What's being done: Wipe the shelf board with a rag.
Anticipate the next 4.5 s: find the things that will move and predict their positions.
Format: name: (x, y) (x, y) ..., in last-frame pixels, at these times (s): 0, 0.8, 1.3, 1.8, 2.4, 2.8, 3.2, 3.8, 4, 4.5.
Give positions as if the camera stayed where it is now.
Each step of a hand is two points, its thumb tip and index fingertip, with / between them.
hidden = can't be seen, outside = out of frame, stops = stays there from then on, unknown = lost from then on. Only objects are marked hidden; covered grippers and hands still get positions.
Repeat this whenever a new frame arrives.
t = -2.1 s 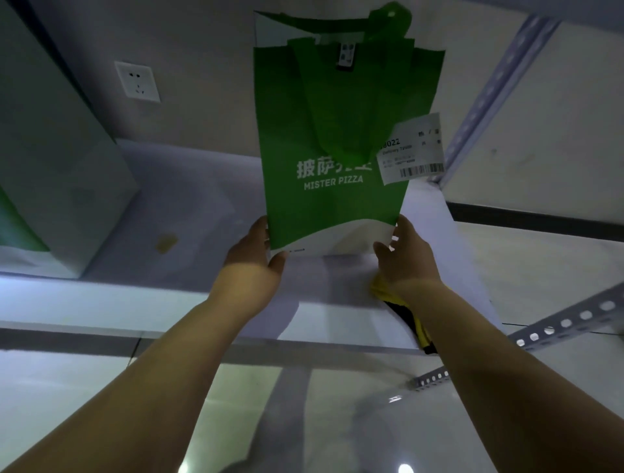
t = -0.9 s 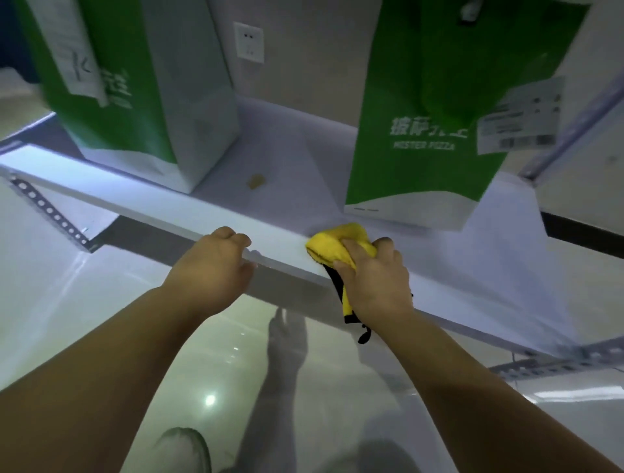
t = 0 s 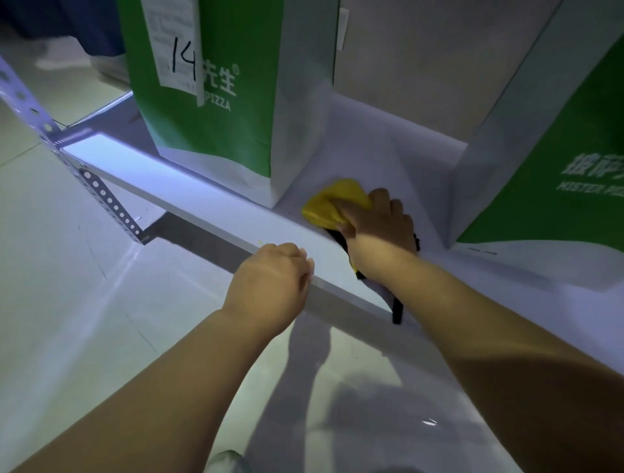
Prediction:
yellow rag with black trim: (341, 210) (374, 256) (346, 262) (321, 225) (321, 225) (321, 225) (338, 243) (190, 209) (166, 197) (48, 132)
green pizza bag marked 14: (229, 88) (229, 88) (229, 88) (229, 88) (343, 64) (352, 85) stops
left hand: (309, 260)/(308, 262) (289, 287)/(313, 251) (284, 263)/(299, 256) (174, 158)/(164, 137) (230, 142)/(232, 113) (246, 160)/(234, 122) (244, 218)/(247, 219) (178, 208)/(189, 206) (170, 202)/(180, 202) (38, 135)/(10, 80)
right hand: (343, 217)/(338, 200) (368, 257)/(363, 230) (350, 230)/(353, 213) (255, 178)/(292, 170) (339, 172)/(361, 158) (363, 200)/(399, 174) (347, 253)/(361, 238) (210, 219)/(226, 204) (214, 226)/(224, 202) (116, 159)/(126, 143)

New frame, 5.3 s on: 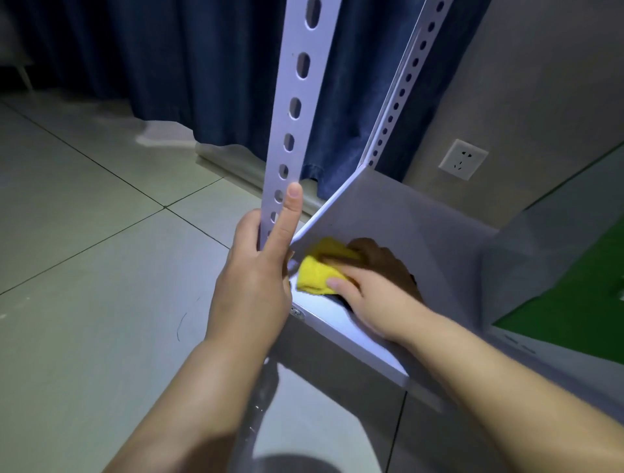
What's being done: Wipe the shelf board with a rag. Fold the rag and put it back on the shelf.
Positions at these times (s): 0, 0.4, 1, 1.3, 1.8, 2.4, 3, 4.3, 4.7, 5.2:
yellow rag with black trim: (329, 267) (317, 274) (411, 342) (594, 462) outside hidden hidden hidden hidden hidden
left hand: (278, 271)/(301, 185) (273, 271)/(296, 183) (336, 299)/(333, 252) (420, 351)/(416, 331) outside unknown
right hand: (326, 273)/(319, 250) (313, 281)/(301, 257) (365, 329)/(358, 301) (487, 413)/(472, 373) outside outside unknown

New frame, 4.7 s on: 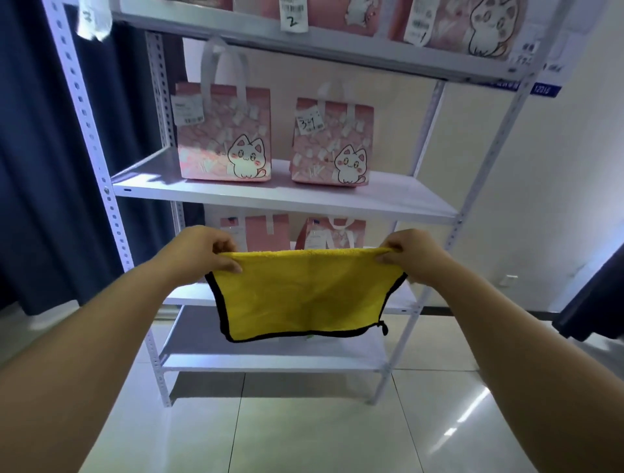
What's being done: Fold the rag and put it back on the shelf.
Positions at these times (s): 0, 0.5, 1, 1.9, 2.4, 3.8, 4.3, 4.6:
yellow rag with black trim: (304, 293) (293, 258) (292, 257) (294, 305) (310, 290) (416, 213) (440, 172) (434, 162)
left hand: (242, 271)/(234, 261) (219, 207)/(219, 207) (223, 195)/(201, 202) (288, 242)/(301, 244) (277, 266)/(278, 246) (393, 184)/(394, 182) (421, 140)/(417, 139) (412, 161)/(416, 157)
right hand: (379, 256)/(386, 260) (367, 237)/(380, 227) (370, 217)/(385, 228) (305, 263)/(297, 252) (326, 236)/(308, 227) (459, 196)/(450, 191) (478, 155)/(473, 149) (465, 171)/(460, 162)

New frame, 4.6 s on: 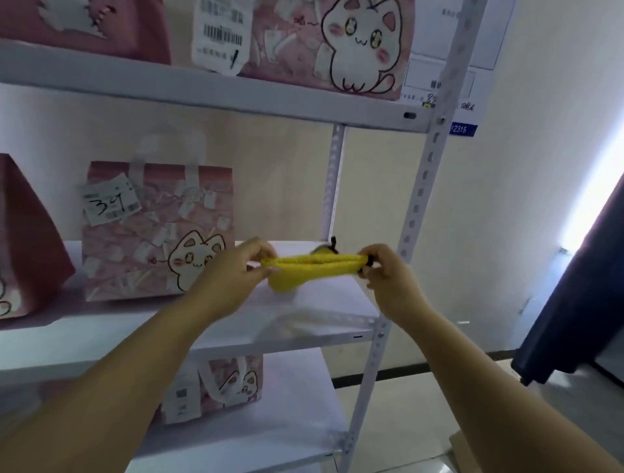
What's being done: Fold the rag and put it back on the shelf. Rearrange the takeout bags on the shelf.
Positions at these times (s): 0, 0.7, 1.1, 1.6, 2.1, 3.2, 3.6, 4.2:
yellow rag with black trim: (314, 268) (310, 306) (311, 314) (310, 311) (320, 305) (336, 291) stops
left hand: (277, 267)/(277, 264) (281, 269)/(277, 266) (289, 298)/(282, 282) (297, 323)/(299, 304) (300, 289)/(304, 288) (308, 267)/(306, 259) (244, 226)/(241, 214) outside
right hand: (370, 270)/(359, 261) (342, 277)/(341, 275) (345, 290)/(345, 285) (323, 324)/(319, 305) (321, 328)/(322, 312) (337, 265)/(334, 263) (307, 217)/(297, 222) (158, 42)/(156, 61)

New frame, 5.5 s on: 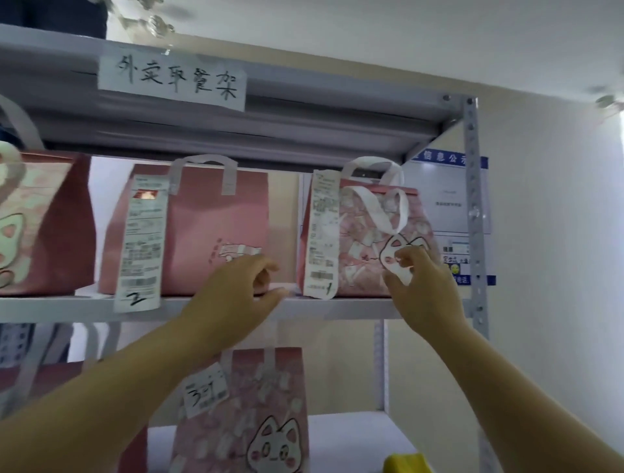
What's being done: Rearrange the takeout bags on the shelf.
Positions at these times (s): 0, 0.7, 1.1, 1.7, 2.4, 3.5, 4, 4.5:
pink cat bag marked 1: (369, 239) (370, 241) (380, 219) (368, 265) outside outside (402, 418) (384, 403)
left hand: (286, 288)/(279, 268) (331, 257)/(320, 246) (324, 248)/(308, 221) (215, 333)/(212, 315) outside outside (329, 452)/(329, 447) (321, 428)/(319, 424)
right hand: (386, 271)/(395, 254) (399, 260)/(432, 242) (415, 247)/(453, 220) (443, 350)/(525, 287) outside outside (467, 446)/(479, 434) (437, 428)/(441, 410)

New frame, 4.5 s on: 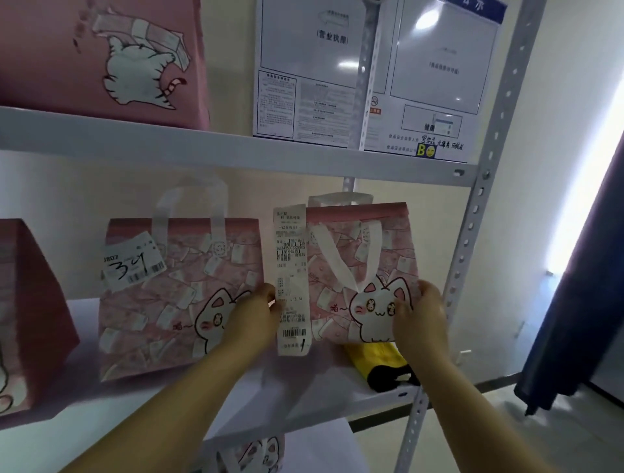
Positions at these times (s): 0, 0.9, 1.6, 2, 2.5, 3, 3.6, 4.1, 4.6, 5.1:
pink cat bag marked 1: (349, 276) (280, 290) (279, 306) (274, 303) stops
pink cat bag marked 39: (180, 295) (129, 286) (141, 277) stops
left hand: (279, 299)/(277, 296) (213, 312)/(210, 310) (205, 320)/(197, 314) (120, 252)/(107, 239) outside outside unknown
right hand: (402, 298)/(409, 282) (331, 310)/(338, 300) (341, 304)/(344, 293) (267, 232)/(268, 219) (159, 49)/(169, 27) outside outside outside unknown

